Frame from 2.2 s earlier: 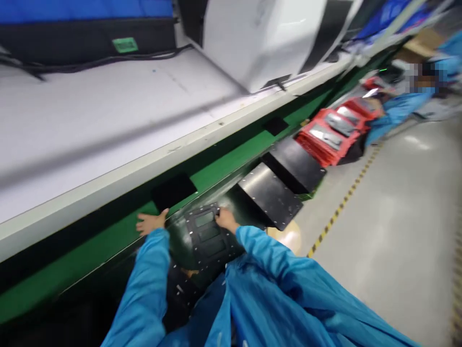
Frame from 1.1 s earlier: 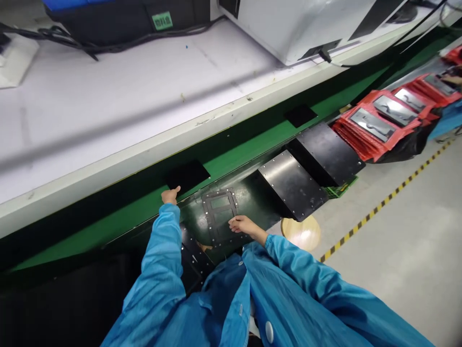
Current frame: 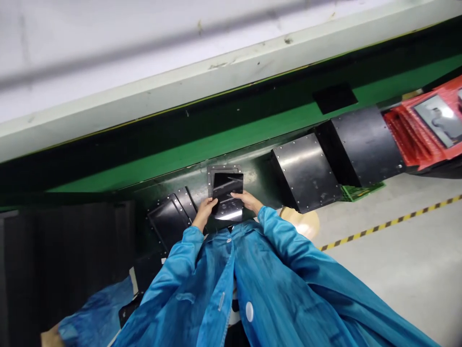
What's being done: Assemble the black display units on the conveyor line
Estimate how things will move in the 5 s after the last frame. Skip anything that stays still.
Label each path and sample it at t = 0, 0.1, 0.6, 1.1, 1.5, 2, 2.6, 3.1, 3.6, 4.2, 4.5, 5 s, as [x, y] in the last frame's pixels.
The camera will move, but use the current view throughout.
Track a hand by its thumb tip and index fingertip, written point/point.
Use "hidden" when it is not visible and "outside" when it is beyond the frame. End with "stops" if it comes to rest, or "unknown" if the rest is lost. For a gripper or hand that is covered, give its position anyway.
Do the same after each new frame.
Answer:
right hand: [228, 194]/[231, 196] [227, 194]/[230, 195] [234, 187]/[236, 188] [236, 191]/[238, 189] [238, 196]/[241, 192] [241, 211]/[245, 204] [243, 210]/[247, 206] [238, 196]/[244, 190] [232, 176]/[233, 170] stops

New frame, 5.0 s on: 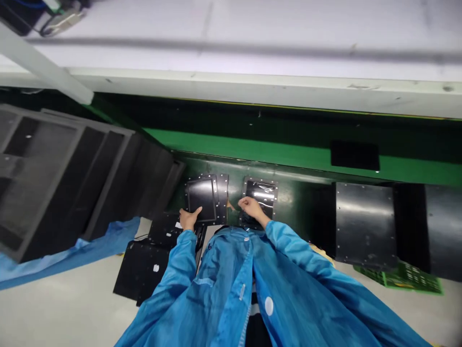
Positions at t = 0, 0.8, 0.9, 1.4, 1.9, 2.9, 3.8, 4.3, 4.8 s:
black fixture frame with cutouts: [258, 204] hidden hidden hidden [276, 201] hidden hidden hidden hidden
black cover plate with white labels: [201, 200] [253, 203] [256, 205] [258, 207] [279, 196] [373, 227] stops
black cover plate with white labels: [222, 198] [222, 198] [222, 198] [222, 198] [222, 198] [219, 197] [227, 198] [207, 206] [212, 191]
black fixture frame with cutouts: hidden hidden hidden hidden hidden hidden [230, 201] [224, 204] [257, 195]
left hand: [201, 208]/[185, 209] [238, 198]/[235, 197] [241, 198]/[239, 198] unknown

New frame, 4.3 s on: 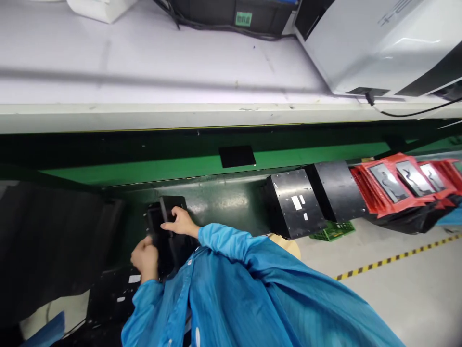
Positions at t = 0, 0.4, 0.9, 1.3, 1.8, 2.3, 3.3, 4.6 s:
black cover plate with white labels: [159, 239] [162, 221] stops
black fixture frame with cutouts: [178, 229] [211, 207] [222, 208] stops
glossy black display panel: [238, 156] [238, 156] [238, 156] [235, 152] [224, 203] [217, 211] [222, 209] [222, 208]
left hand: [148, 245]/[151, 247] [147, 218]/[147, 216] [222, 170]/[215, 151] [214, 152]/[209, 152] [209, 220]/[203, 223] [195, 216]/[193, 219] [216, 208]/[214, 211] [217, 218]/[212, 207]
right hand: [159, 228]/[174, 220] [219, 192]/[216, 195] [232, 203]/[233, 199] [234, 196]/[233, 198] [222, 198]/[223, 205] [240, 206]/[238, 206] [229, 205]/[230, 207] [233, 212]/[233, 206]

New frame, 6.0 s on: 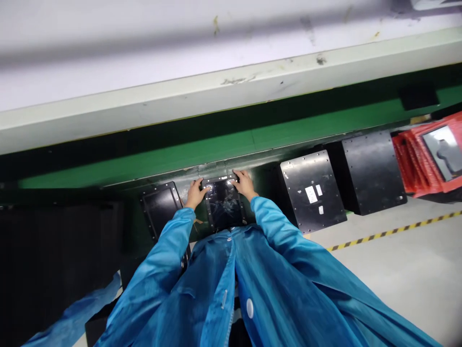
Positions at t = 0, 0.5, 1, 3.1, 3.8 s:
black cover plate with white labels: [162, 209] [162, 209] [162, 213] [233, 207] [330, 214]
left hand: [209, 190]/[203, 182] [208, 183]/[204, 181] [174, 225]/[149, 233] [217, 211]/[213, 210] [292, 213]/[285, 203]
right hand: [232, 183]/[235, 173] [232, 176]/[233, 173] [188, 217]/[187, 210] [246, 204]/[248, 202] [322, 198]/[325, 195]

